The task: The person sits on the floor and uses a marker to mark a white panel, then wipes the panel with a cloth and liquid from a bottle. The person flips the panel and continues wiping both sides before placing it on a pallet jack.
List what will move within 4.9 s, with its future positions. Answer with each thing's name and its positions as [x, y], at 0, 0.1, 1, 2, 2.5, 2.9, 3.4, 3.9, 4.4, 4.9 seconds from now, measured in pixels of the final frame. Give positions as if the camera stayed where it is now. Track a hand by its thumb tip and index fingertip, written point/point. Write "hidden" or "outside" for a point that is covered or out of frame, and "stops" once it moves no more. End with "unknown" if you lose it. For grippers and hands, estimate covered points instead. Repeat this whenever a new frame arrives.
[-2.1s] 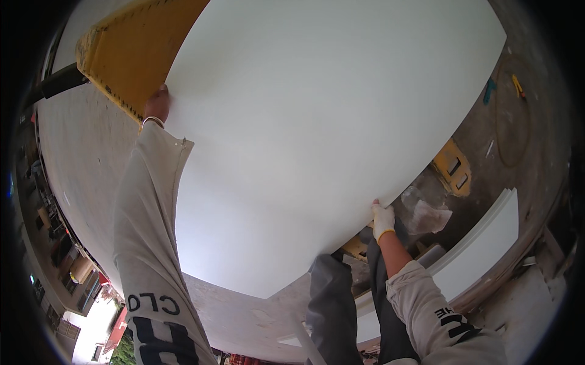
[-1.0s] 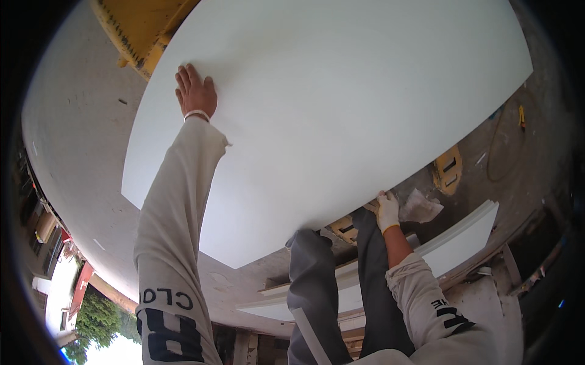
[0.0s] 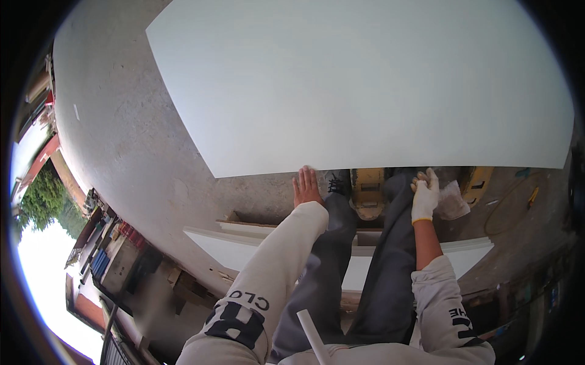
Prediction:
large white panel: [366, 78] [405, 36] stops
beige wiping cloth: [452, 203] [452, 203] [443, 223] [486, 217] [410, 343] outside outside outside outside hidden
clear bottle with green cap: [434, 178] [434, 178] [428, 210] [276, 281] [241, 342] [183, 327] [149, 310] outside outside outside
left hand: [313, 194]/[307, 170] [313, 196]/[308, 172] [374, 229]/[381, 202] [289, 311]/[261, 299] outside/[227, 362] [190, 358]/[167, 336] [153, 330]/[138, 317] outside outside outside
right hand: [419, 180]/[427, 168] [432, 191]/[449, 178] [443, 231]/[447, 213] [564, 216]/[531, 175] [487, 341]/[466, 337] unknown

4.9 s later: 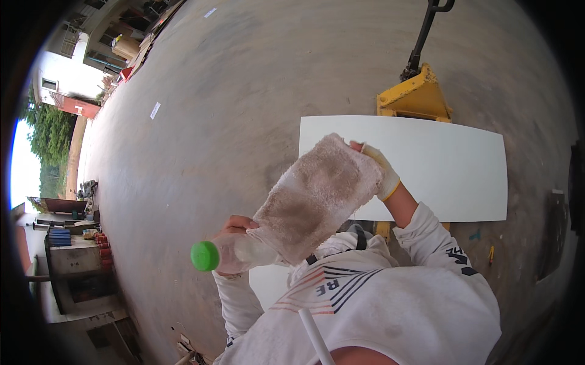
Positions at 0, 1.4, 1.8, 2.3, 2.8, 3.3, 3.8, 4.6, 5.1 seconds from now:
beige wiping cloth: [315, 198] [261, 186] [274, 205] [257, 214] [251, 216] [276, 199] [321, 171] [342, 153] [333, 165]
clear bottle with green cap: [238, 253] [231, 202] [237, 210] [228, 210] [215, 198] [211, 189] [269, 173] [296, 141] [307, 157]
left hand: [245, 253]/[250, 229] [229, 215]/[238, 195] [233, 221]/[242, 201] [226, 222]/[235, 204] [210, 206]/[222, 189] [208, 197]/[221, 175] [260, 184]/[260, 168] [288, 144]/[293, 139] [308, 163]/[309, 151]
right hand: [354, 153]/[339, 156] [274, 178]/[280, 170] [292, 190]/[293, 190] [270, 228]/[275, 203] [286, 205]/[271, 195] [294, 205]/[291, 191] [330, 179]/[325, 174] [354, 155]/[344, 150] [350, 168]/[342, 163]

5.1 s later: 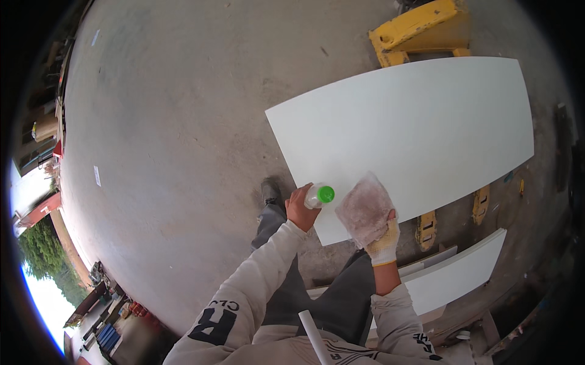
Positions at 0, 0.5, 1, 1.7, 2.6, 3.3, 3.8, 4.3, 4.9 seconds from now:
beige wiping cloth: [366, 209] [355, 85] [280, 108] [280, 114] [287, 128] [314, 207] [306, 177] [301, 160] [319, 194]
clear bottle with green cap: [313, 197] [266, 184] [247, 172] [245, 172] [239, 172] [245, 180] [251, 188] [271, 242] [283, 247]
left hand: [319, 206]/[311, 187] [272, 184]/[263, 183] [252, 172]/[245, 172] [250, 172]/[244, 172] [245, 172]/[239, 171] [251, 180]/[244, 176] [257, 189]/[247, 184] [277, 241]/[267, 239] [291, 247]/[282, 244]
right hand: [397, 209]/[377, 197] [349, 95]/[352, 85] [278, 124]/[272, 117] [275, 131]/[270, 120] [282, 142]/[279, 132] [315, 220]/[306, 210] [303, 193]/[295, 182] [301, 176]/[292, 169] [320, 211]/[311, 204]

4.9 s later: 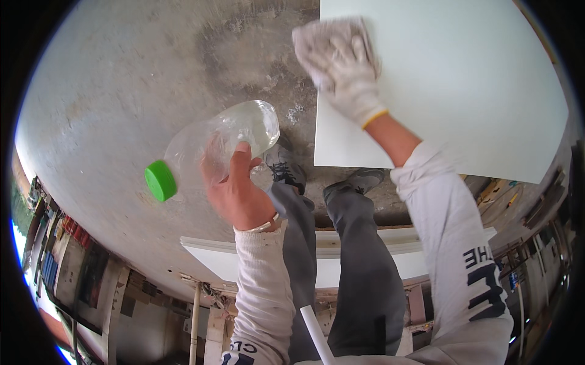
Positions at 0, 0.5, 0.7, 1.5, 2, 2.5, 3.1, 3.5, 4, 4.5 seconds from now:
beige wiping cloth: [333, 50] [321, 127] [334, 18] [320, 143] [324, 152] [325, 157] [347, 157] [482, 192] [335, 156] [363, 150]
clear bottle with green cap: [219, 146] [211, 148] [213, 150] [212, 164] [221, 163] [225, 167] [251, 157] [279, 150] [315, 140] [331, 144]
left hand: [242, 147]/[219, 135] [231, 146]/[209, 134] [234, 150]/[215, 137] [235, 164]/[216, 152] [246, 165]/[221, 149] [248, 167]/[222, 150] [272, 158]/[241, 141] [297, 154]/[271, 133] [325, 144]/[292, 120] [339, 150]/[312, 121]
right hand: [322, 85]/[307, 65] [322, 148]/[299, 131] [326, 47]/[312, 28] [323, 169]/[304, 156] [329, 177]/[313, 164] [330, 179]/[313, 166] [351, 177]/[335, 162] [475, 188]/[481, 175] [330, 180]/[324, 161] [339, 167]/[345, 146]

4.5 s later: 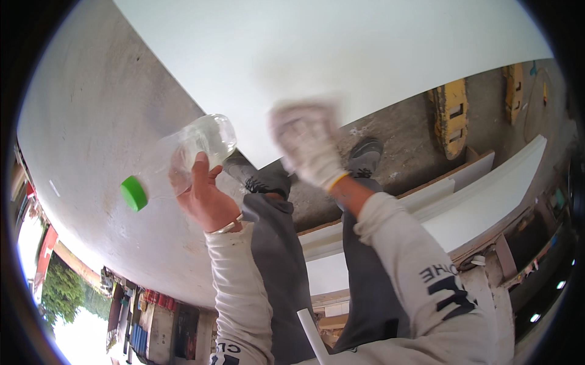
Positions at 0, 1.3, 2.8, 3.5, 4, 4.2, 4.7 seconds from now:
beige wiping cloth: [303, 126] [397, 128] hidden hidden hidden hidden hidden
clear bottle with green cap: [186, 157] [372, 194] hidden outside stops
left hand: [199, 156]/[182, 146] [327, 179]/[260, 113] unknown
right hand: [287, 157]/[280, 133] [423, 140]/[411, 121] unknown

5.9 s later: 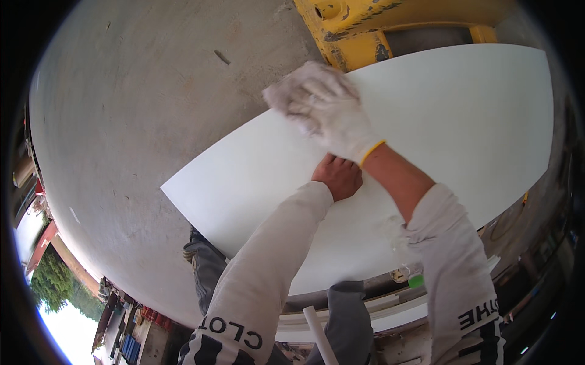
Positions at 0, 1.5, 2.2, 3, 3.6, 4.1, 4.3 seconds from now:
beige wiping cloth: [306, 91] [241, 125] [228, 133] [195, 158] [213, 149] [178, 172] [224, 130]
left hand: [358, 165]/[364, 141] [283, 255]/[289, 237] [285, 318]/[291, 302] [285, 317]/[289, 303] [289, 316]/[295, 300] [292, 317]/[302, 305] [284, 315]/[291, 299]
right hand: [317, 116]/[302, 99] [249, 141]/[239, 123] [221, 161]/[211, 142] [196, 183]/[188, 166] [223, 169]/[214, 151] [177, 192]/[169, 176] [230, 153]/[220, 136]

